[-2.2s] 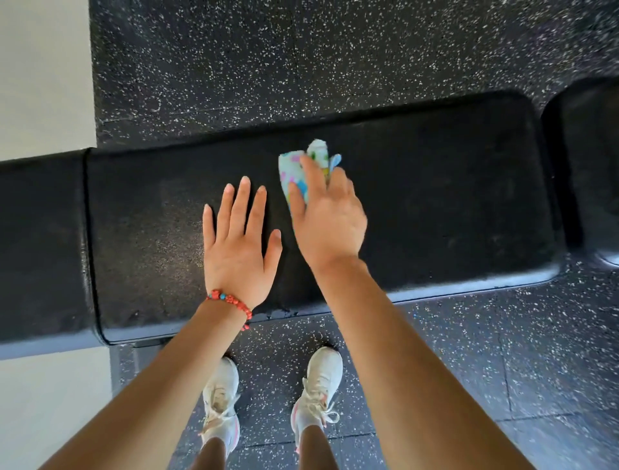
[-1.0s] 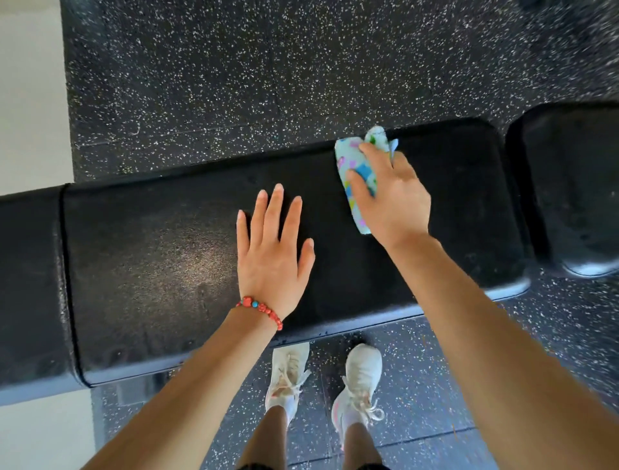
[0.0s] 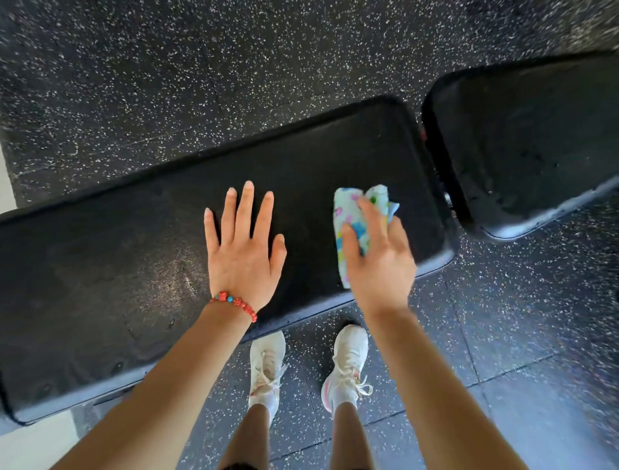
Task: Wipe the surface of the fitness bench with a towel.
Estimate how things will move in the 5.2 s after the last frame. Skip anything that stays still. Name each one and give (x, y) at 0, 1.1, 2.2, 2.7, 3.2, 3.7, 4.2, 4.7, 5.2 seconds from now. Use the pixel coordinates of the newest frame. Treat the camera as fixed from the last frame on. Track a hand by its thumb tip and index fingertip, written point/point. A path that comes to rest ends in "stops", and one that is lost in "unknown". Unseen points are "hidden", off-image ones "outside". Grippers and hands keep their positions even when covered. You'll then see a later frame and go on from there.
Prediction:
light blue patterned towel: (359, 231) (393, 145) (546, 118) (492, 93) (590, 94) outside outside (562, 167) (519, 80)
left hand: (275, 233)/(264, 195) (325, 228)/(318, 191) (432, 171)/(413, 142) (432, 170)/(414, 139) (498, 134)/(484, 97) (493, 135)/(482, 97) (493, 136)/(483, 98) (494, 147)/(481, 115) (490, 154)/(478, 118)
right hand: (346, 222)/(358, 197) (387, 131)/(402, 110) (537, 109)/(553, 86) (491, 80)/(488, 74) (588, 79)/(603, 57) outside outside (561, 156)/(562, 142) (515, 73)/(522, 59)

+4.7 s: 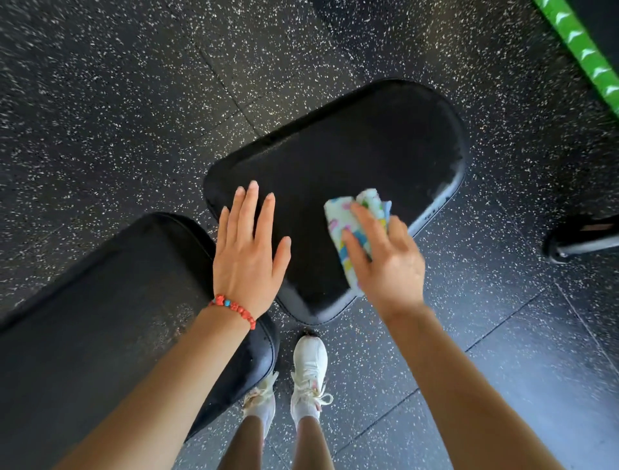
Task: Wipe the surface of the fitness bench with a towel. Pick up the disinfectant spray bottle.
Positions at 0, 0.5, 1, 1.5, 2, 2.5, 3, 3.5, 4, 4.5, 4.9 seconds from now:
light blue patterned towel: (355, 235) (288, 152) (429, 115) (435, 203) (401, 355) outside hidden hidden hidden hidden hidden
left hand: (282, 234)/(265, 197) (283, 240)/(264, 201) (283, 240)/(262, 200) (285, 242)/(264, 205) (306, 312)/(292, 268) outside/(446, 366) unknown
right hand: (347, 228)/(352, 204) (277, 149)/(283, 128) (421, 98)/(435, 76) (430, 194)/(448, 175) (391, 337)/(404, 301) outside unknown

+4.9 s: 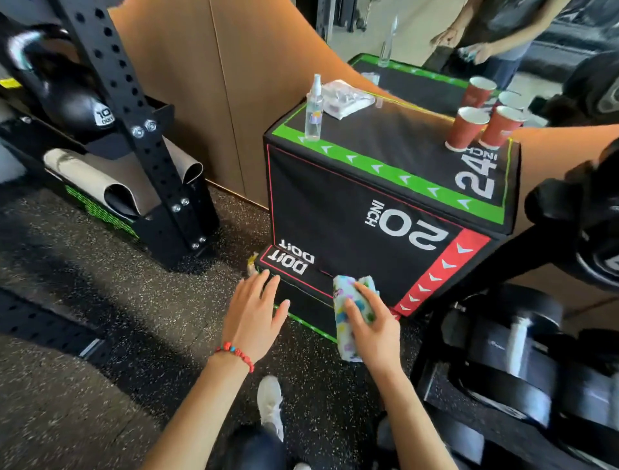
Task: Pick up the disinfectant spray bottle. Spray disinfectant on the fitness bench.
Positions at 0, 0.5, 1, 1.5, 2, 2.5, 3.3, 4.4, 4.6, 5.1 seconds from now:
light blue patterned towel: (354, 314) (338, 198) (353, 151) (357, 139) (330, 138) (247, 170) (204, 250) outside outside outside
clear spray bottle: (314, 112) (314, 112) (314, 112) (314, 114) (276, 116) (197, 185) (203, 301) outside outside outside
left hand: (284, 297)/(271, 285) (283, 191)/(274, 186) (309, 120)/(298, 114) (321, 106)/(311, 101) (283, 97)/(277, 97) (188, 161)/(195, 168) (159, 276)/(201, 297) outside outside outside
right hand: (347, 299)/(351, 283) (334, 187)/(338, 178) (348, 141)/(351, 133) (353, 133)/(357, 120) (326, 132)/(328, 121) (239, 164)/(237, 153) (189, 250)/(176, 244) outside outside outside

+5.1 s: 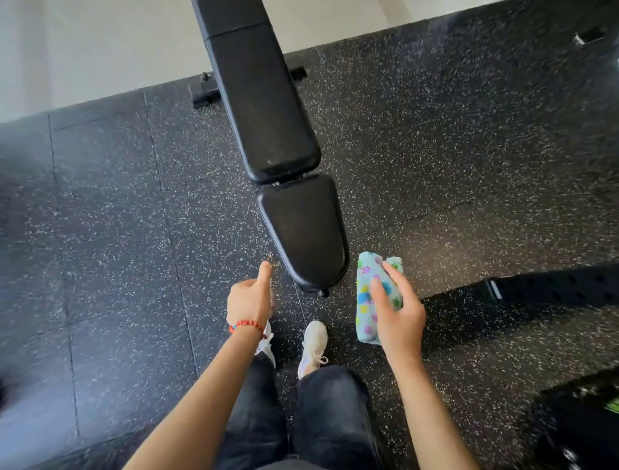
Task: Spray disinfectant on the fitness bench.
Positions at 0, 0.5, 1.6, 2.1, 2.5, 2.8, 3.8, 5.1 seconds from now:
light blue patterned towel: (377, 294) (340, 241) (282, 84) (266, 39) outside outside outside outside
clear spray bottle: (268, 310) (228, 258) (186, 109) (169, 51) outside outside outside outside
left hand: (264, 261)/(268, 299) (224, 213)/(222, 250) (187, 76)/(185, 92) (164, 18)/(171, 37) outside outside outside outside
right hand: (373, 279)/(378, 261) (337, 226)/(344, 210) (281, 69)/(288, 61) (263, 26)/(271, 20) outside outside outside outside

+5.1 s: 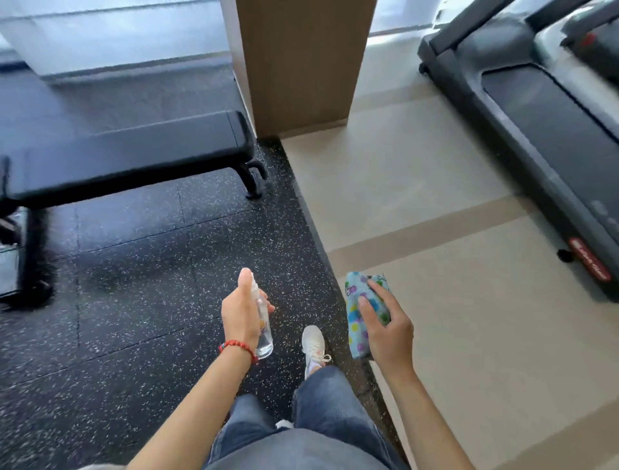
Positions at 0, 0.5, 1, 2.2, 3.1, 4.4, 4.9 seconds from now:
light blue patterned towel: (366, 311) (312, 176) (234, 105) (208, 63) (61, 74) outside outside
clear spray bottle: (261, 321) (224, 213) (159, 123) (151, 87) outside outside outside
left hand: (244, 268)/(269, 297) (197, 174)/(222, 196) (140, 91)/(164, 114) (134, 75)/(153, 81) outside outside outside
right hand: (359, 298)/(363, 281) (304, 169)/(303, 155) (228, 100)/(227, 90) (203, 60)/(202, 56) (57, 71)/(59, 65) outside outside

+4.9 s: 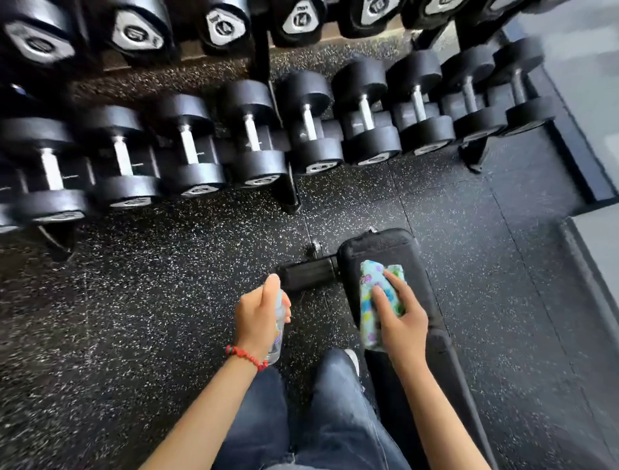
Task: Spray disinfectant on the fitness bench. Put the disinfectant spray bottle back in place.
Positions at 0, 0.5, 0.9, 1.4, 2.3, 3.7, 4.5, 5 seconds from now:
light blue patterned towel: (380, 301) (154, 252) outside outside outside outside outside outside
clear spray bottle: (276, 325) (34, 330) outside outside outside outside outside outside
left hand: (278, 276)/(290, 308) outside/(54, 305) outside outside outside outside outside outside
right hand: (372, 290)/(378, 274) (139, 245)/(140, 225) outside outside outside outside outside outside

